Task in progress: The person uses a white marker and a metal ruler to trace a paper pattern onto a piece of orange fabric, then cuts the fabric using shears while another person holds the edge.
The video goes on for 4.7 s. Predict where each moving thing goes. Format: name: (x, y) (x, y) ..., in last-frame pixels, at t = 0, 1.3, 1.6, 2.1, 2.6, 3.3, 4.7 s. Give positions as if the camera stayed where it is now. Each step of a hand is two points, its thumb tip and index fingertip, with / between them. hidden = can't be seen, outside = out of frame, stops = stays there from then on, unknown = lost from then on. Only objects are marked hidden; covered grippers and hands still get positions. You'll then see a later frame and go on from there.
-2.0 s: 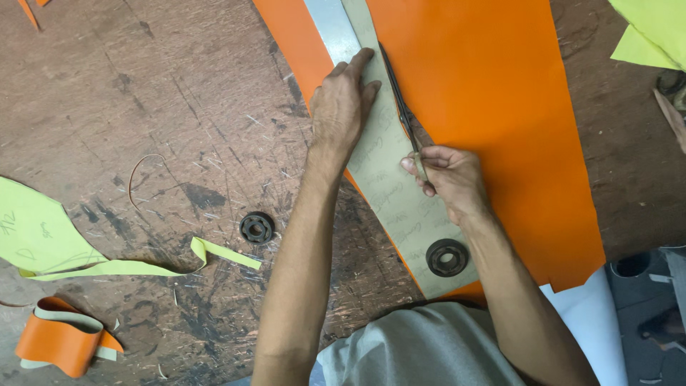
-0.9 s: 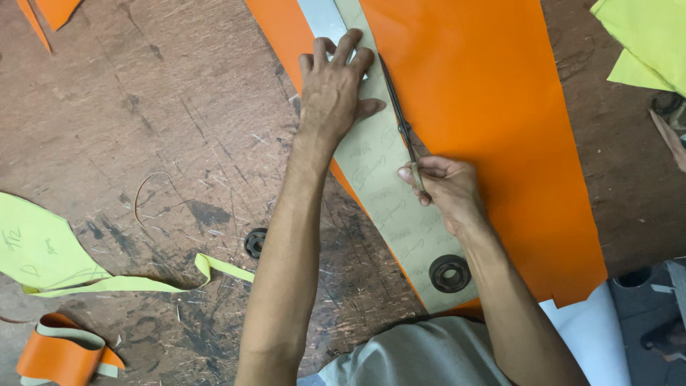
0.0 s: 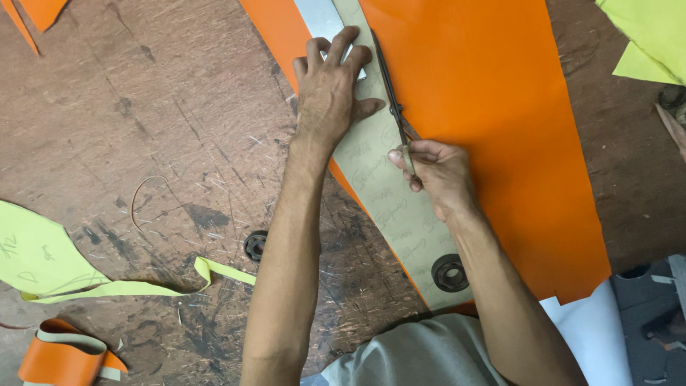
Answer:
large metal shears: (396, 109) (387, 81) (383, 70) (380, 65) (376, 50) (372, 33) outside
left hand: (378, 111)/(368, 58) (377, 112)/(366, 61) (376, 112)/(364, 59) (346, 29)/(339, 1) (343, 25)/outside (341, 22)/outside (338, 15)/outside
right hand: (392, 155)/(395, 155) (389, 126)/(394, 126) (385, 117)/(391, 115) (382, 113)/(389, 113) (380, 100)/(387, 100) (378, 82)/(386, 83) (354, 33)/(365, 34)

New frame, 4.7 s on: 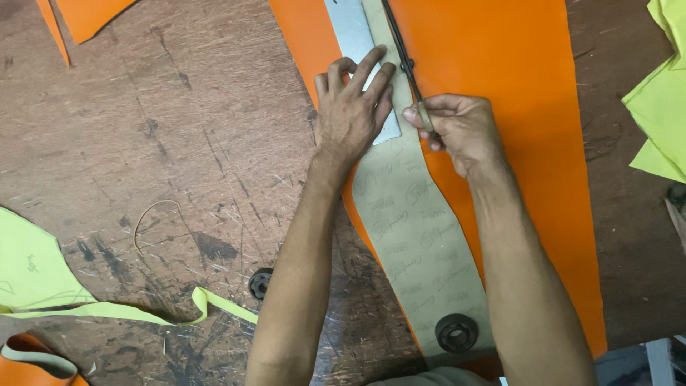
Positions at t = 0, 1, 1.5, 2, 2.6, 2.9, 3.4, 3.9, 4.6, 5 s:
large metal shears: (406, 65) (395, 28) (389, 12) outside outside outside outside outside (510, 67) (500, 73)
metal ruler: (354, 38) (354, 38) (354, 38) (354, 38) (354, 38) (354, 38) (354, 38) (354, 38) (354, 38) (341, 22)
left hand: (390, 91)/(390, 66) (391, 89)/(390, 60) (390, 88)/(388, 63) (389, 87)/(388, 57) (389, 86)/(389, 55) (390, 84)/(390, 54) (390, 83)/(391, 55) (390, 82)/(390, 54) (387, 71)/(371, 29) (376, 64)/(321, 42)
right hand: (407, 112)/(415, 113) (396, 81)/(404, 79) (391, 62)/(399, 63) (381, 43)/(388, 47) (374, 18)/(382, 22) (373, 12)/(381, 15) (372, 1)/(380, 4) outside (473, 114)/(504, 100) (470, 120)/(506, 107)

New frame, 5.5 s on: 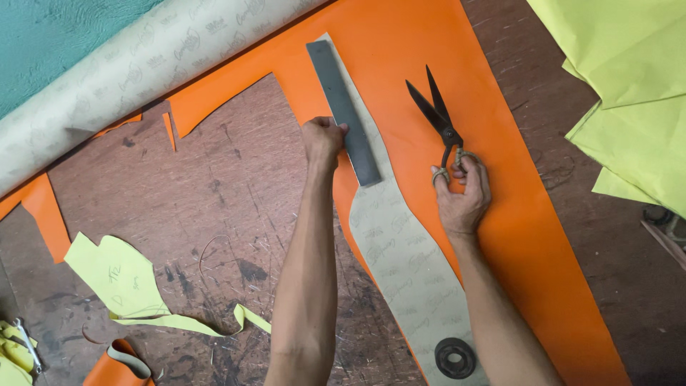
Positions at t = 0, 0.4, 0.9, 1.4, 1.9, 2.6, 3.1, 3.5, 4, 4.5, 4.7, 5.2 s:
large metal shears: (449, 135) (447, 137) (445, 136) (446, 132) (460, 150) (490, 257) (489, 263) (488, 262) (473, 255) (482, 274) (490, 276) (486, 307)
metal ruler: (344, 113) (365, 110) (361, 110) (387, 184) stops
shiny ball bearing weight: (281, 307) (281, 307) (281, 307) (281, 307) (281, 307) (281, 307) (281, 307) (298, 301) (413, 264) (422, 274) stops
left hand: (347, 125)/(342, 126) (368, 125)/(360, 127) (365, 128)/(351, 126) (401, 243)/(387, 224) outside/(454, 348) outside/(457, 354) (410, 356)/(394, 328) (310, 302)/(287, 287) (420, 273)/(420, 251) (440, 319)/(414, 283) (440, 324)/(427, 311) (440, 343)/(431, 326)
right hand: (435, 169)/(458, 158) (434, 171)/(455, 159) (431, 170)/(453, 158) (434, 168)/(456, 155) (444, 185)/(459, 177) (475, 291)/(487, 280) (479, 299)/(489, 289) (479, 298)/(489, 287) (471, 293)/(482, 281) (487, 307)/(493, 296) (496, 317)/(503, 305) (514, 348)/(512, 332)

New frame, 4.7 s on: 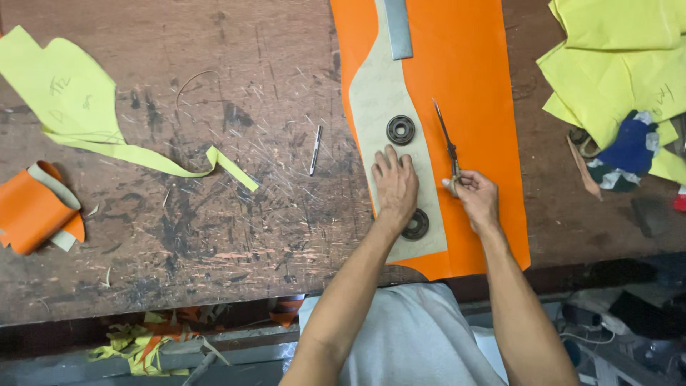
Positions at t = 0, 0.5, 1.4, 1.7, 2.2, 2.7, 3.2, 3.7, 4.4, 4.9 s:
large metal shears: (451, 149) (446, 166) (508, 262) (508, 259) (496, 255) (496, 251) (489, 250) (483, 252) (468, 257) (460, 260)
small orange fabric scrap: hidden hidden (401, 282) (405, 279) (414, 272) (418, 272) (421, 272) stops
left hand: (408, 174)/(400, 162) (404, 190)/(401, 175) (449, 291)/(432, 277) (448, 285)/(438, 276) (458, 283)/(440, 278) (455, 276)/(444, 282) (457, 277)/(447, 281) (459, 275)/(447, 282) (457, 279)/(449, 281) (458, 279)/(448, 286)
right hand: (447, 183)/(454, 176) (459, 198)/(459, 191) (549, 277)/(542, 272) (551, 273)/(543, 268) (539, 266)/(529, 259) (538, 261)/(528, 252) (533, 259)/(523, 252) (525, 263)/(515, 254) (509, 268)/(499, 260) (498, 272)/(491, 263)

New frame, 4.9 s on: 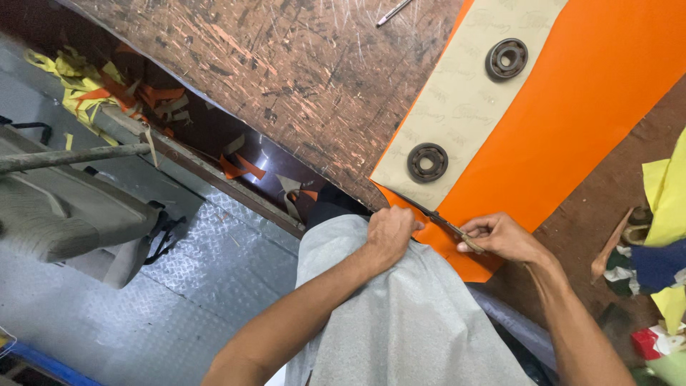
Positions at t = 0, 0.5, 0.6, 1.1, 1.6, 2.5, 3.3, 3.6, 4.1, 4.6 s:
large metal shears: (435, 217) (427, 212) (423, 211) (422, 192) (415, 216) (367, 241) (353, 231) stops
small orange fabric scrap: (398, 202) (398, 202) (397, 202) (383, 196) hidden hidden hidden hidden hidden hidden
left hand: (423, 226)/(407, 227) (425, 229)/(411, 229) (425, 230)/(410, 230) (384, 211)/(380, 214) (359, 176)/(353, 174) (381, 192)/(374, 195) (376, 184)/(372, 188) stops
right hand: (461, 247)/(458, 239) (450, 244)/(448, 236) (447, 243)/(445, 234) (443, 231)/(443, 223) (429, 254)/(428, 244) (352, 275)/(352, 268) (337, 261)/(336, 255) (332, 262)/(331, 256) stops

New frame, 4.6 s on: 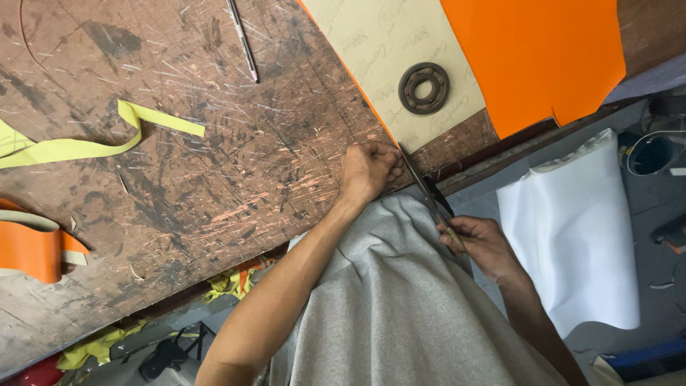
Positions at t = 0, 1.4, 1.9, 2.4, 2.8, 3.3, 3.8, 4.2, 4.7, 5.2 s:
large metal shears: (429, 195) (431, 194) (424, 182) (423, 182) (423, 180) (423, 180) (425, 177) (423, 173) (413, 155) (408, 143)
left hand: (394, 152)/(399, 155) (394, 153)/(398, 154) (394, 154)/(400, 154) (395, 157)/(401, 157) (395, 158)/(401, 156) (396, 161)/(401, 157) (396, 162)/(399, 156) (395, 163)/(399, 158) stops
right hand: (444, 239)/(438, 229) (446, 237)/(440, 226) (440, 230)/(436, 217) (438, 229)/(434, 218) (436, 227)/(432, 214) (439, 224)/(435, 214) (436, 217)/(433, 207) (433, 212)/(431, 201) (428, 202)/(426, 192) (424, 189)/(422, 179)

